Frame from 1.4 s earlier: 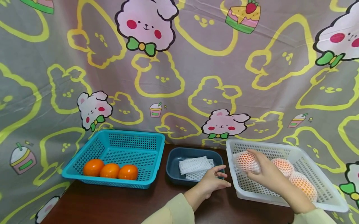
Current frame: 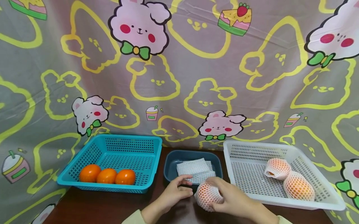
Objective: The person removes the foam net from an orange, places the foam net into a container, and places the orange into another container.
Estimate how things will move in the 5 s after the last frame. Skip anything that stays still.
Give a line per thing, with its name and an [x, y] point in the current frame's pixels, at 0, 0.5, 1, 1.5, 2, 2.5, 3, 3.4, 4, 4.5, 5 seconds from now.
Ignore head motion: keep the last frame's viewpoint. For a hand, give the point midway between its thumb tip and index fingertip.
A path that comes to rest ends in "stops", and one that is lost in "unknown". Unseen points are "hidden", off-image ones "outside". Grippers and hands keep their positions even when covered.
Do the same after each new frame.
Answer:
orange: [208, 196] [198, 204] [196, 204] [195, 205] [195, 204] [193, 206] [194, 208] stops
white foam net: [208, 196] [198, 203] [196, 203] [196, 203] [195, 203] [194, 204] stops
left hand: [192, 185] [195, 193] [193, 195] [195, 196] [195, 196] [193, 196] [192, 197] [191, 196] [194, 199] [194, 201] [193, 197]
right hand: [207, 193] [198, 200] [195, 198] [198, 198] [199, 197] [198, 199] [198, 196] [198, 200] [196, 198] [195, 204] [194, 200]

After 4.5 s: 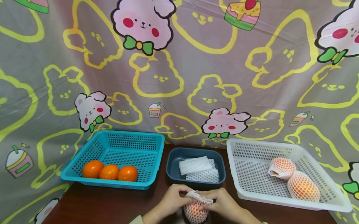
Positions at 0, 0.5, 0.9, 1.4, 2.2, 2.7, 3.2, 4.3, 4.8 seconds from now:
orange: [195, 210] [194, 208] [193, 209] [192, 209] [192, 209] [191, 208] [190, 206] [188, 208] [187, 209]
white foam net: [196, 206] [195, 204] [196, 205] [194, 205] [194, 205] [193, 203] [193, 198] [193, 199] [194, 195]
left hand: [197, 199] [196, 195] [196, 202] [195, 199] [193, 198] [191, 197] [192, 196] [192, 200] [192, 205]
right hand: [197, 203] [196, 198] [196, 203] [196, 202] [196, 199] [194, 204] [194, 201] [194, 199] [197, 194]

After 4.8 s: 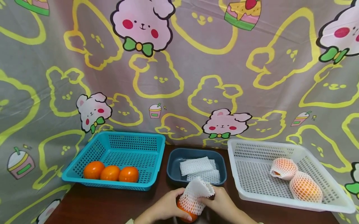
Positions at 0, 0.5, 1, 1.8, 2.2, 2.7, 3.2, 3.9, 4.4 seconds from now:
orange: [188, 210] [188, 210] [187, 209] [187, 207] [186, 206] [186, 205] [184, 203] stops
white foam net: [195, 195] [195, 189] [195, 183] [197, 154] [194, 154] [191, 160] [188, 166] stops
left hand: [193, 206] [192, 204] [191, 205] [192, 203] [191, 202] [191, 200] [190, 197] [187, 201] [187, 201]
right hand: [198, 195] [199, 186] [199, 180] [204, 156] [201, 155] [195, 159] [187, 171] stops

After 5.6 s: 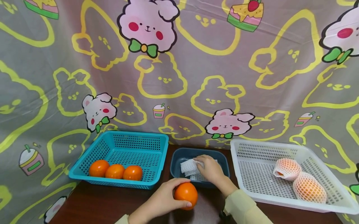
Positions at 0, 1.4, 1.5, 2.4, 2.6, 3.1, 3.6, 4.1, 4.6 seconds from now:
orange: [186, 196] [154, 164] [151, 161] [148, 157] [149, 158] [151, 160] stops
left hand: [191, 192] [156, 158] [154, 156] [150, 153] [151, 152] [154, 157] [154, 160] stops
right hand: [195, 163] [170, 168] [167, 168] [159, 167] stops

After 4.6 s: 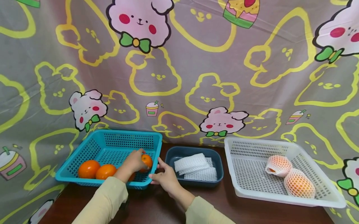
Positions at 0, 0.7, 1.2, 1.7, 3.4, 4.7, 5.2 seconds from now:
left hand: [146, 162] [143, 159] [147, 155] [161, 155] [223, 172] [233, 176] [233, 176]
right hand: [153, 167] [153, 166] [164, 157] [182, 156] [294, 169] unknown

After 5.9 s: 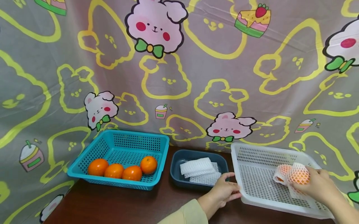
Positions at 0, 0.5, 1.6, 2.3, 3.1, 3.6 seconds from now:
orange wrapped in white foam net: [300, 177] [279, 174] [249, 171] [231, 178] [209, 197] [205, 203]
left hand: [239, 181] [238, 181] [224, 181] [211, 190] [202, 202] [199, 205]
right hand: [301, 177] [280, 173] [246, 170] [227, 175] [207, 192] [205, 193]

